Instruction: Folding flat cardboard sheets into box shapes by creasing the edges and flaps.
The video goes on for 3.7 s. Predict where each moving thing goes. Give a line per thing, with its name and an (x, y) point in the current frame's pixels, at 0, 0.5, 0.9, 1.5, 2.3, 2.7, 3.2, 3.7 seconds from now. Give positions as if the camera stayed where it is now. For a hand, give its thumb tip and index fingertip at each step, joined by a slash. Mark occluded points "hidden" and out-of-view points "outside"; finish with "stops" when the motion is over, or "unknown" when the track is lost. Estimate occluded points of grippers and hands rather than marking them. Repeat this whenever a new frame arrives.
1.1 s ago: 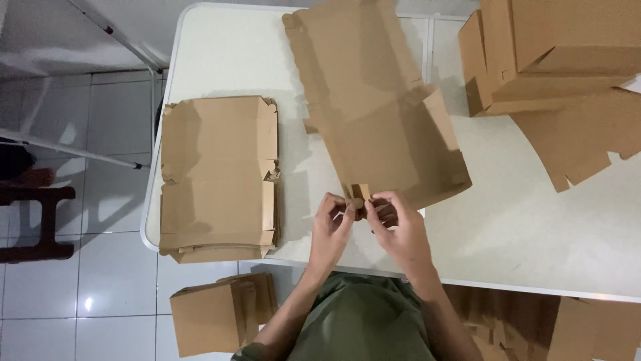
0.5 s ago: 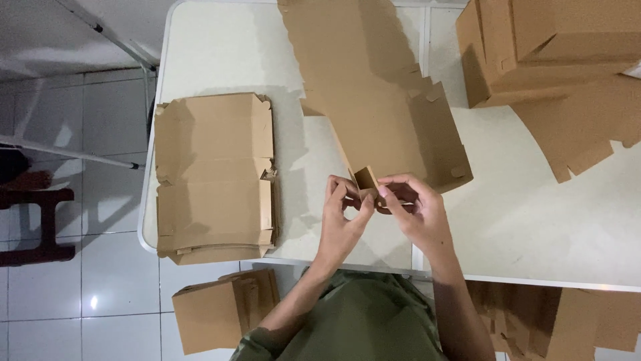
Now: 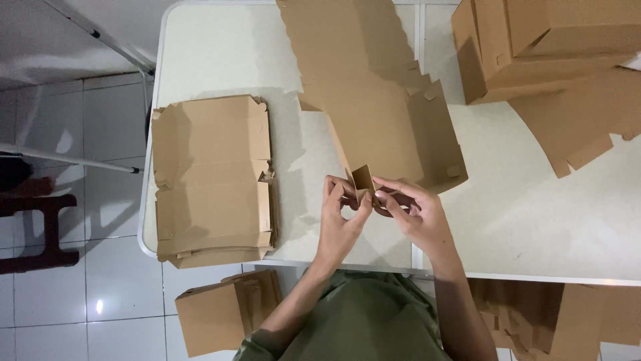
partly folded brown cardboard box: (367, 90) (368, 94) (370, 96) (372, 103) (373, 101) (376, 106) (380, 113) (365, 115)
left hand: (370, 195)/(356, 203) (367, 194)/(354, 203) (361, 197)/(348, 208) (359, 206)/(348, 212) (356, 205)/(357, 212) (346, 201)/(354, 214) (341, 180)/(348, 171) (379, 191)/(383, 184)
right hand: (384, 196)/(376, 181) (378, 200)/(372, 183) (370, 200)/(364, 185) (362, 202)/(359, 191) (366, 202)/(365, 197) (354, 222)/(374, 207) (379, 226)/(385, 218) (407, 216)/(414, 205)

